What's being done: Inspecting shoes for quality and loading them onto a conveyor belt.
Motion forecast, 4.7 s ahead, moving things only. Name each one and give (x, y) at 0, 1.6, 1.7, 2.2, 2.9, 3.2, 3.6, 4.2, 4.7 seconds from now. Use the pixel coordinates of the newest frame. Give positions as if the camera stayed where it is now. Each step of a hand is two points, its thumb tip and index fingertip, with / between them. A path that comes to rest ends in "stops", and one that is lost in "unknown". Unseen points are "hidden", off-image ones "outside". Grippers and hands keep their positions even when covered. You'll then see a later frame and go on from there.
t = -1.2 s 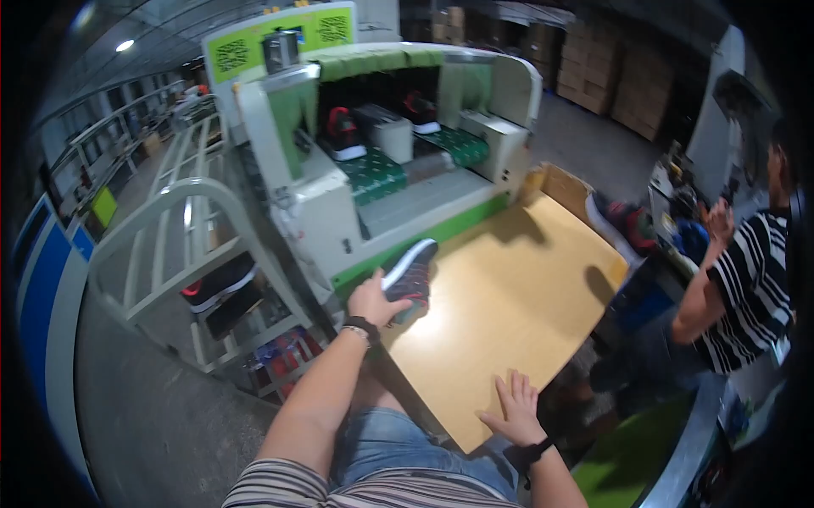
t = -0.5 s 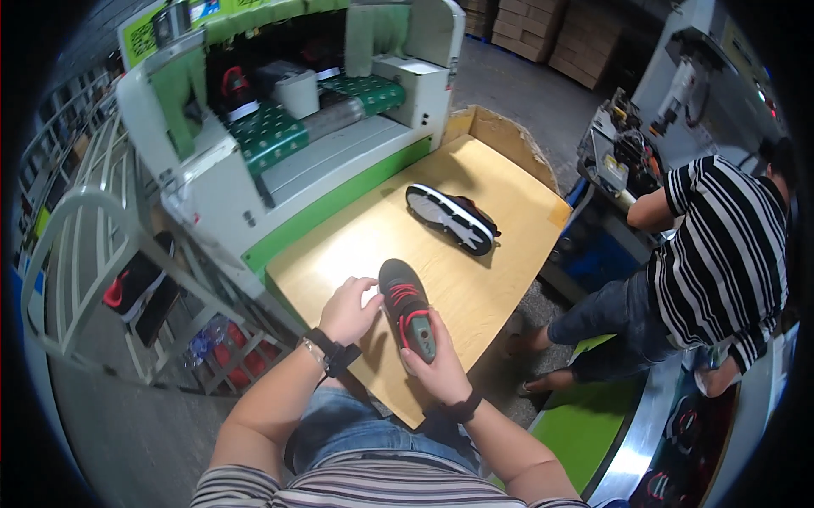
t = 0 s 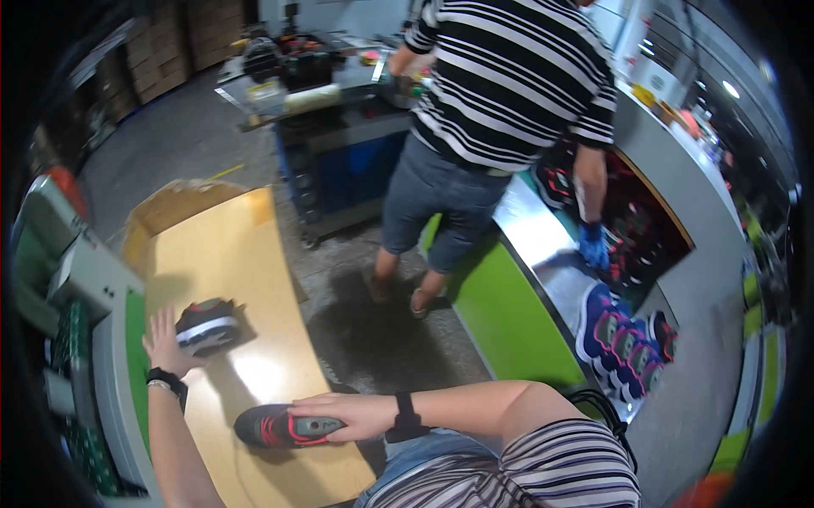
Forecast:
black sneaker with red laces: (290, 427) hidden (43, 358) hidden hidden hidden hidden hidden hidden
black sneaker with red laces: hidden hidden hidden (261, 208) (261, 208) (179, 360) (218, 367) (212, 466) (249, 499)
right hand: (332, 436)/(291, 408) (63, 322)/(45, 295) (73, 335)/(47, 311) (366, 460)/(318, 436) (350, 460)/(308, 433) (348, 475)/(302, 450) (346, 474)/(301, 446) (341, 470)/(296, 444) (346, 469)/(302, 445)

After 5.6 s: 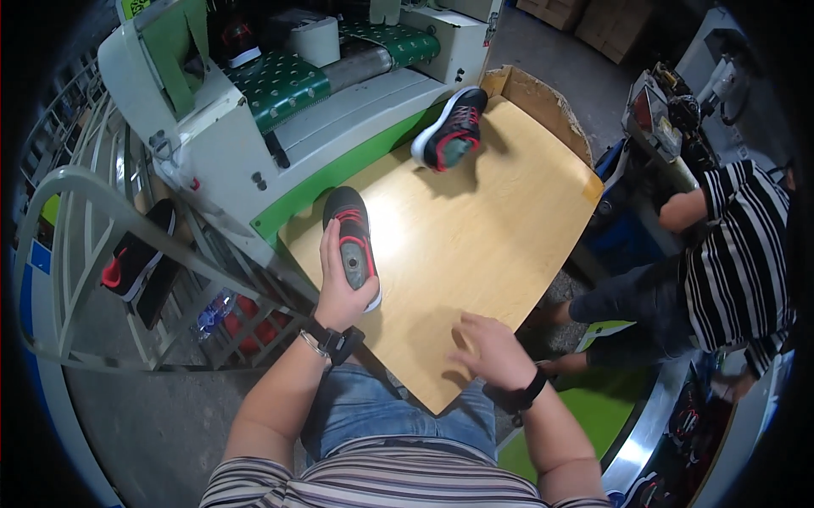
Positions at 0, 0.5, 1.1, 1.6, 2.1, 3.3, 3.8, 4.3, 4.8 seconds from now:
black sneaker with red laces: (350, 244) (352, 228) (355, 222) (301, 26) (250, 28) stops
black sneaker with red laces: (450, 130) (430, 146) (404, 212) (398, 5) (357, 6) (357, 6) (357, 6) (357, 6) hidden
black sneaker with red laces: hidden hidden hidden hidden hidden (380, 186) (365, 183) (402, 234) (457, 290)
left hand: (369, 277)/(334, 222) (377, 288)/(343, 231) (389, 262)/(344, 212) (310, 54)/(263, 21) (398, 325)/(370, 274) (330, 253)/(318, 225) (339, 212)/(313, 183) (392, 287)/(354, 227) (436, 332)/(434, 292)
right hand: (447, 356)/(454, 313) (396, 132)/(442, 120) (423, 243)/(446, 203) (407, 34)/(422, 1) (438, 364)/(432, 311) (401, 367)/(410, 304) (402, 373)/(409, 315) (422, 382)/(430, 325) (433, 335)/(475, 288)

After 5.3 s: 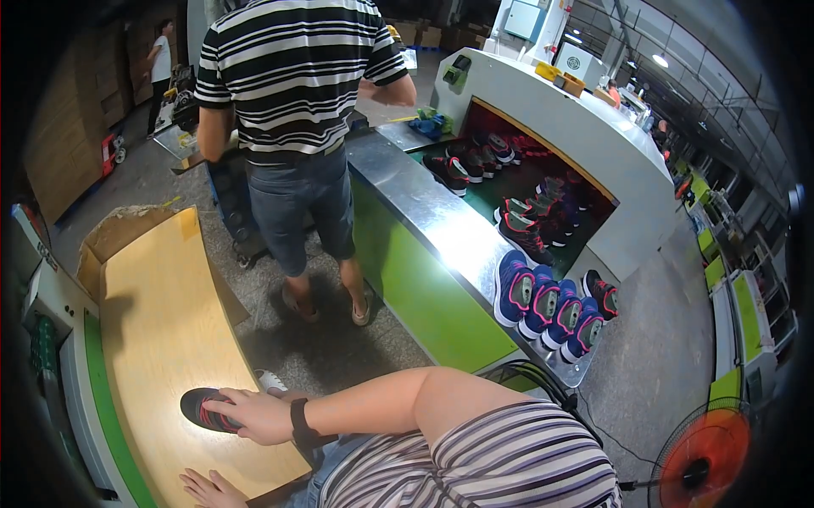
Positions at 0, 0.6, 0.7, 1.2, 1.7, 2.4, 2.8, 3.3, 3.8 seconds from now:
black sneaker with red laces: (216, 410) (225, 418) (224, 417) (229, 397) (188, 356) hidden hidden hidden hidden
black sneaker with red laces: (132, 130) (132, 130) (132, 130) (125, 441) (134, 416) hidden hidden hidden hidden
left hand: (214, 473)/(188, 472) (208, 477)/(176, 491) (187, 485)/(167, 501) (154, 447)/(140, 461) (157, 424)/(131, 422) unknown
right hand: (248, 435)/(208, 405) (252, 427)/(214, 397) (253, 428)/(214, 399) (246, 401)/(221, 365) (205, 376)/(192, 324) (69, 366)/(42, 349) (302, 444)/(255, 424) (296, 442)/(254, 422) unknown

